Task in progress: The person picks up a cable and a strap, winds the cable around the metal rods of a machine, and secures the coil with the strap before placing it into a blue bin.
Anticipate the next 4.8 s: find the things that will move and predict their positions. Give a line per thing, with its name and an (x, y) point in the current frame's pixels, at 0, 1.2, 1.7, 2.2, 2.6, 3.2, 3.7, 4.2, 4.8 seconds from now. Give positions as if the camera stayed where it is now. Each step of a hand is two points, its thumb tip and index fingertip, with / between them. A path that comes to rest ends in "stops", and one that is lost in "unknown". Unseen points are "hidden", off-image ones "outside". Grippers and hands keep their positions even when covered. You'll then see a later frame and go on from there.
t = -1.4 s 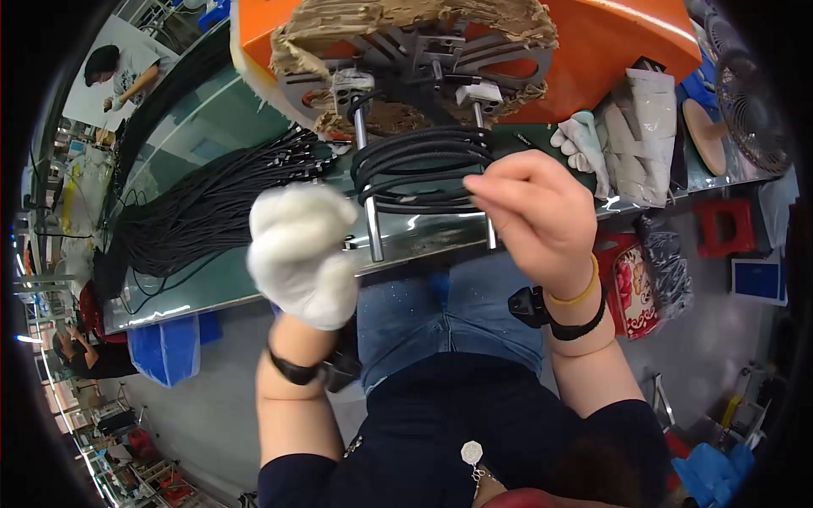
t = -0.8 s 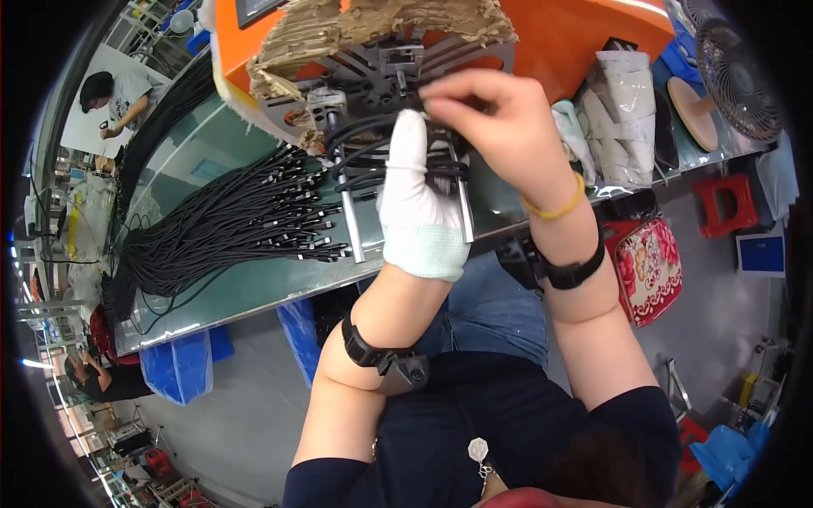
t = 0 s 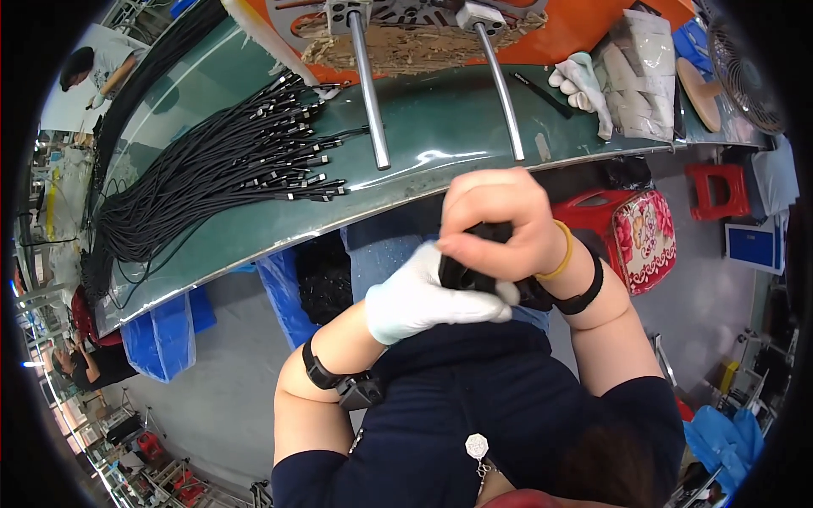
black braided cable: (473, 260) (435, 226) (435, 216) (435, 219) (432, 216) (428, 214) (453, 263) (450, 250) (428, 201)
black cable strap: hidden (485, 253) (458, 283) (456, 281) (489, 209) (461, 275) (464, 283) (441, 274) (446, 216)
left hand: (498, 306)/(501, 249) (477, 299)/(468, 284) (482, 264)/(467, 258) (470, 265)/(462, 258) (471, 261)/(451, 258) (463, 251)/(454, 252) (468, 262)/(457, 248) (467, 310)/(456, 309) (437, 225)/(430, 222)
right hand: (442, 254)/(443, 246) (490, 267)/(475, 255) (490, 247)/(462, 228) (481, 264)/(460, 262) (494, 230)/(485, 211) (483, 281)/(463, 273) (475, 284)/(453, 281) (453, 239)/(448, 236) (452, 230)/(452, 223)

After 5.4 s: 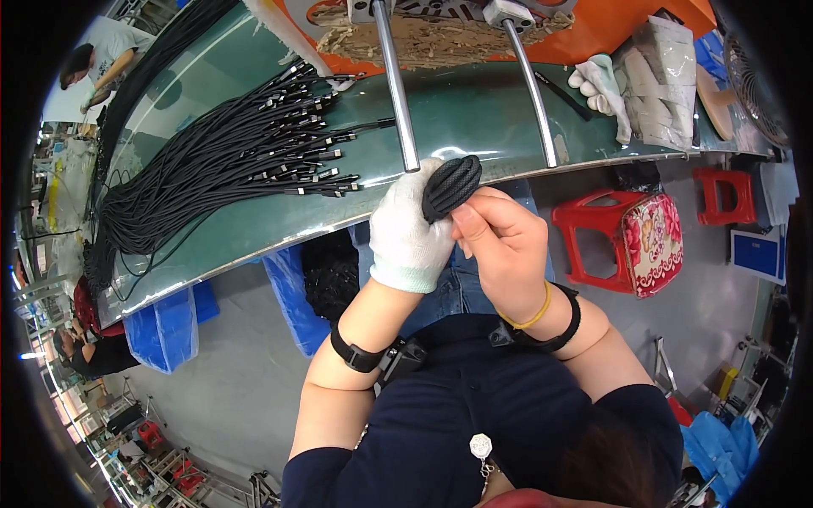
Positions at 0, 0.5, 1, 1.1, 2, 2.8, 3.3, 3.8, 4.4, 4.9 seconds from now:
black braided cable: (448, 190) (461, 170) (462, 195) (470, 201) (475, 240) (475, 231) (473, 230) (484, 221) (461, 224) (302, 300)
black cable strap: hidden hidden (454, 202) (459, 199) (480, 237) (487, 225) (485, 226) (496, 212) (463, 219) hidden
black cable strap: (563, 97) (563, 97) (563, 97) (563, 97) (563, 97) (563, 97) (563, 97) (563, 97) (563, 97) (549, 79)
left hand: (449, 200)/(438, 162) (460, 207)/(436, 167) (473, 226)/(454, 207) (454, 222)/(435, 205) (482, 288)/(467, 243) (469, 252)/(464, 241) (470, 245)/(458, 239) (464, 224)/(470, 229) (421, 209)/(477, 242) (311, 314)/(303, 313)
right hand: (455, 211)/(449, 213) (451, 197)/(448, 179) (459, 215)/(450, 185) (464, 216)/(455, 186) (505, 190)/(480, 208) (512, 195)/(493, 204) (504, 197)/(495, 206) (513, 175)/(499, 184) (506, 147)/(459, 172) (550, 114)/(548, 93)

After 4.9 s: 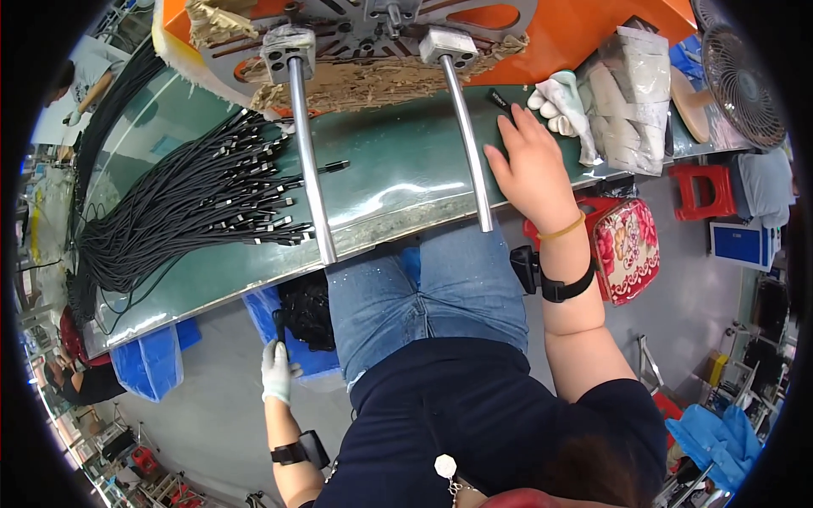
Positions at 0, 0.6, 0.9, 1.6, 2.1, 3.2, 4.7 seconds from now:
black cable strap: (504, 105) (453, 192) (457, 191) (451, 271) (446, 264) (440, 246) hidden
black braided cable: hidden hidden hidden hidden hidden (271, 280) (335, 65)
left hand: (287, 344)/(280, 342) (420, 297)/(431, 288) (411, 300)/(419, 281) (384, 303)/(381, 265) (238, 235)/(233, 218) (425, 282)/(428, 267) (289, 98)/(286, 74)
right hand: (507, 140)/(505, 119) (474, 192)/(457, 165) (500, 214)/(482, 191) (477, 274)/(462, 255) (489, 263)/(469, 240) (458, 251)/(436, 233) (449, 38)/(449, 19)

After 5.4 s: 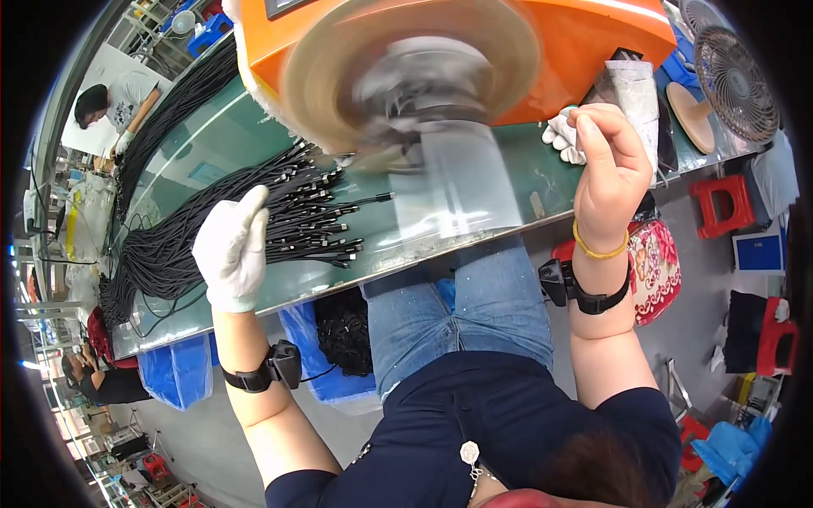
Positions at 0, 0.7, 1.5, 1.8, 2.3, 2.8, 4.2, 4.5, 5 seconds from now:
black braided cable: (401, 130) (420, 151) (410, 181) (425, 224) (449, 294) (467, 354) (387, 305) (418, 315) (381, 353)
left hand: (260, 206)/(260, 186) (419, 235)/(381, 200) (378, 138)/(413, 123) (491, 226)/(501, 197) (440, 355)/(434, 327) (482, 377)/(486, 368) (422, 317)/(404, 339) (444, 337)/(435, 351) (417, 370)/(414, 382)
right hand: (579, 122)/(571, 114) (470, 195)/(459, 180) (437, 166)/(432, 162) (459, 289)/(457, 279) (439, 359)/(443, 341) (455, 347)/(457, 333) (474, 341)/(451, 342) (453, 343)/(432, 352) (385, 344)/(384, 339)

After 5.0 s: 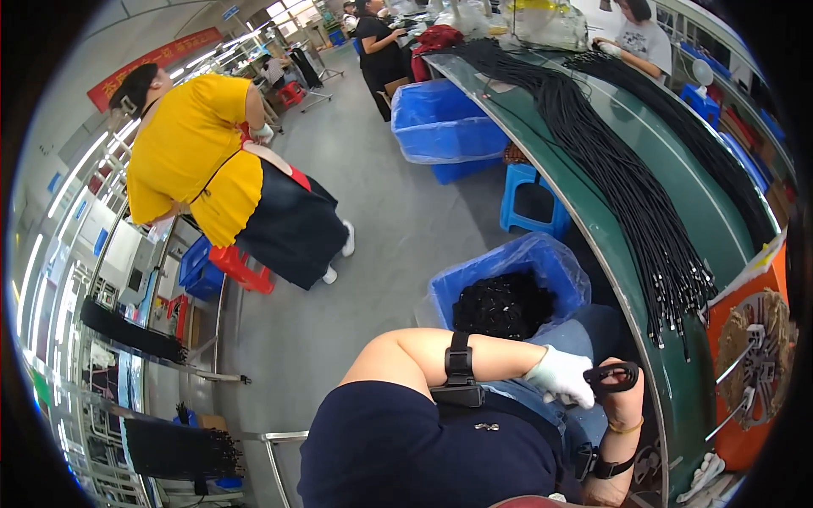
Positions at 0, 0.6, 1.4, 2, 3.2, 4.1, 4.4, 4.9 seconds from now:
black braided cable: (607, 377) (598, 332) (605, 346) (561, 317) (550, 301) hidden hidden hidden
left hand: (582, 408)/(562, 405) (582, 345)/(573, 344) (598, 353)/(599, 341) (552, 339)/(556, 315) (538, 317)/(532, 293) (638, 271)/(632, 226) (654, 244)/(638, 206) (678, 289)/(674, 248)
right hand: (599, 376)/(602, 375) (595, 343)/(591, 346) (601, 354)/(599, 359) (591, 366)/(587, 362) (606, 382)/(605, 375) (610, 380)/(607, 383) (611, 384)/(606, 388) (613, 387)/(610, 390)

